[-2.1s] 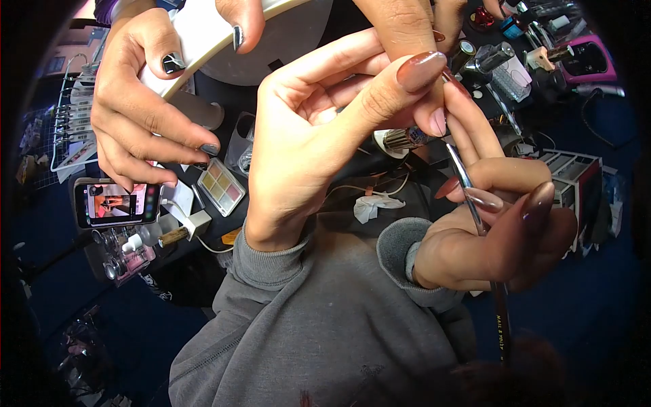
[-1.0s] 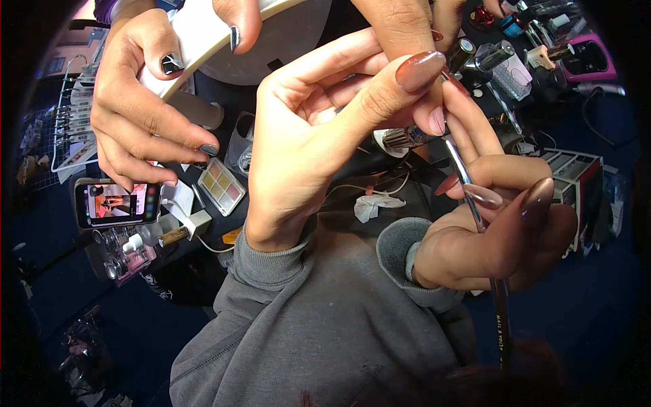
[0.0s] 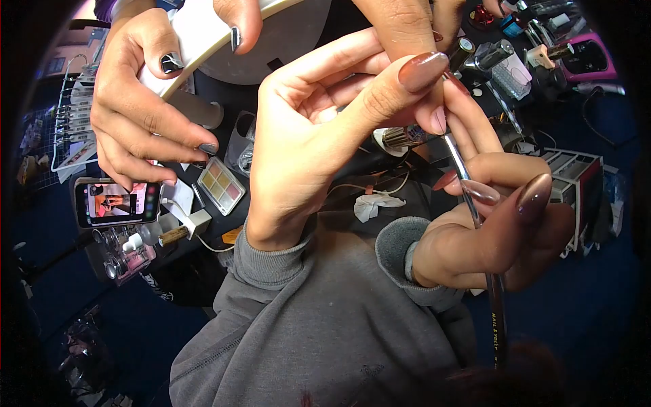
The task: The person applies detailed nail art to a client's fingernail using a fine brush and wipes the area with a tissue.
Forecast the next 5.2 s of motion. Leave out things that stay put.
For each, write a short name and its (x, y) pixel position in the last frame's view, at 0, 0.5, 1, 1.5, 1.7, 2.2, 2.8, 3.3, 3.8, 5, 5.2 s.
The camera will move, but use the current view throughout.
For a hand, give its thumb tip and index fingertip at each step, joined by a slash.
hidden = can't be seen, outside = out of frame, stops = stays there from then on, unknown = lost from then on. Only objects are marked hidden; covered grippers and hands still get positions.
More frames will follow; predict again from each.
fine nail art brush with dark handle: (479, 226) (482, 233) (482, 225) (484, 233) (489, 240) (511, 235) (429, 256) (385, 243) (375, 228) (368, 187) (373, 188)
right hand: (556, 188)/(482, 175) (556, 181)/(492, 165) (554, 191)/(500, 167) (558, 193)/(491, 171) (559, 194)/(488, 174) (573, 220)/(501, 196) (402, 220)/(404, 211) (358, 217)/(358, 203) (341, 200)/(347, 192) (318, 166)/(327, 165) (325, 162)/(333, 160)

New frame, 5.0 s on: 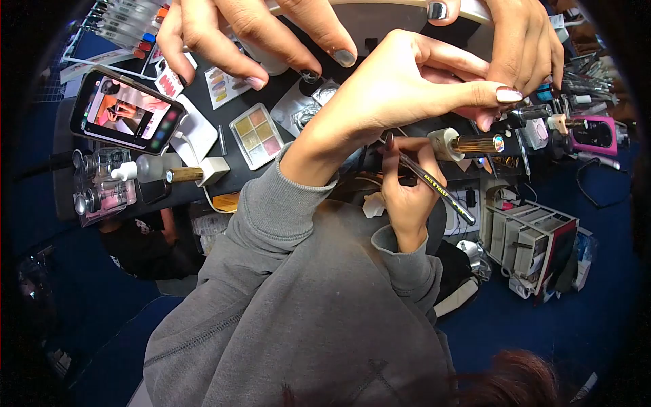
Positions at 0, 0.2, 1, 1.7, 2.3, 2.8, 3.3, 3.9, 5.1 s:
fine nail art brush with dark handle: (427, 179) (432, 181) (568, 214) (547, 209) (543, 208) (540, 207) (533, 210) (535, 214) (538, 208)
left hand: (504, 104)/(488, 85) (509, 106)/(492, 87) (529, 90)/(518, 87) (527, 99)/(522, 90) (527, 93)/(513, 91) (524, 95)/(513, 106) (520, 97)/(512, 103) (520, 96)/(512, 100) (524, 103)/(506, 88)
right hand: (387, 147)/(394, 149) (394, 146)/(402, 146) (584, 226)/(570, 194) (579, 209)/(544, 183) (577, 207)/(546, 186) (571, 204)/(544, 185) (563, 204)/(531, 184) (563, 206)/(535, 183) (563, 206)/(539, 176)

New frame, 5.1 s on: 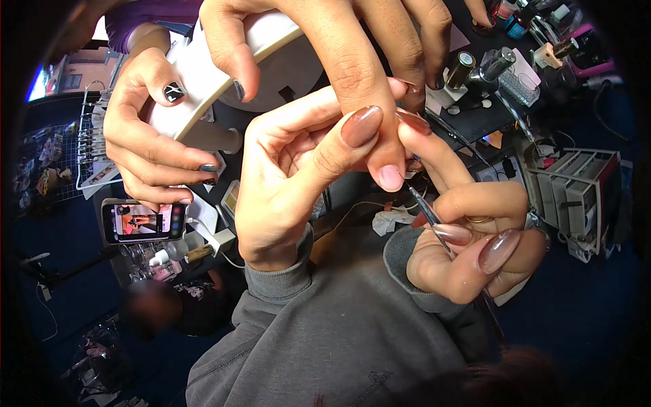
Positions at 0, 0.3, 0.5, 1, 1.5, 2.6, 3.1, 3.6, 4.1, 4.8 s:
fine nail art brush with dark handle: (452, 254) (449, 253) (449, 253) (455, 258) (489, 264) (389, 214) (395, 205) (401, 210) (393, 213) (408, 202)
left hand: (355, 121)/(383, 83) (355, 124)/(381, 80) (355, 125)/(383, 82) (355, 127)/(385, 85) (346, 108)/(380, 80) (334, 130)/(361, 121) (268, 168)/(298, 184) (269, 173)/(299, 185) (283, 167)/(323, 150) (289, 156)/(327, 147)
right hand: (500, 245)/(470, 191) (473, 229)/(448, 194) (474, 221)/(445, 191) (491, 226)/(449, 194) (537, 278)/(486, 246) (332, 174)/(341, 166) (344, 166)/(357, 150) (346, 168)/(357, 156) (337, 173)/(344, 163) (357, 163)/(363, 150)

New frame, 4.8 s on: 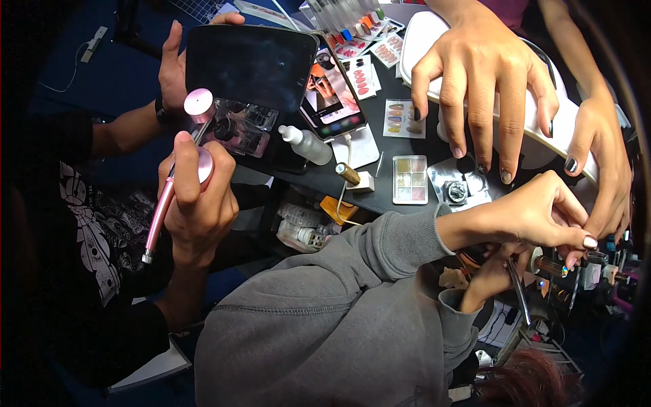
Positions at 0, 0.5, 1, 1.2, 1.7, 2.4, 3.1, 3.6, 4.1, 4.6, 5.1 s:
right hand: (517, 240)/(518, 234) (521, 247)/(518, 235) (522, 248)/(514, 242) (523, 248)/(514, 242) (524, 248)/(512, 241) (524, 248)/(513, 241) (526, 250)/(513, 242) (521, 250)/(512, 241) (524, 252)/(508, 247) stops

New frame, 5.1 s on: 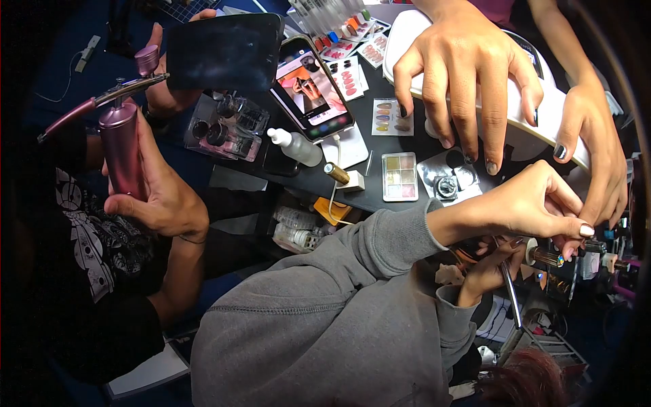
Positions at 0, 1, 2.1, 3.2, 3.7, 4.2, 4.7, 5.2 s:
left hand: (586, 235)/(580, 241) (596, 222)/(590, 231) (585, 232)/(578, 238) unknown

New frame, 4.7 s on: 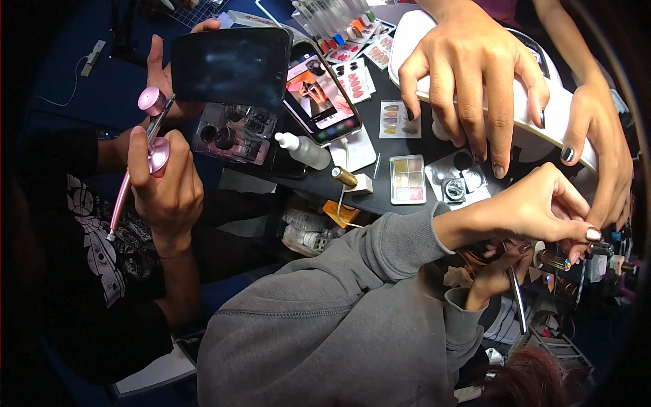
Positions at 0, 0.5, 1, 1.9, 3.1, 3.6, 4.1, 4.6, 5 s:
fine nail art brush with dark handle: (515, 291) (516, 290) (584, 340) (580, 320) (538, 330) (524, 308) (532, 294) (558, 303) hidden
crumpled white tissue: (458, 277) (458, 277) (458, 277) (458, 277) (458, 277) (458, 277) (458, 277) (466, 309) (578, 263)
left hand: (591, 240)/(587, 243) (593, 238)/(588, 244) (596, 233)/(594, 229) (597, 235)/(591, 227) (561, 244)/(571, 233) (512, 285)/(523, 259) (518, 294)/(527, 269) (568, 236)/(575, 225) (598, 236)/(592, 242)
right hand: (524, 249)/(510, 241) (525, 250)/(511, 240) (550, 369)/(564, 346) (599, 313)/(581, 284) (510, 314)/(515, 314) (504, 316)/(509, 319) (527, 281)/(528, 286) (473, 327)/(483, 324) (580, 301)/(603, 298)

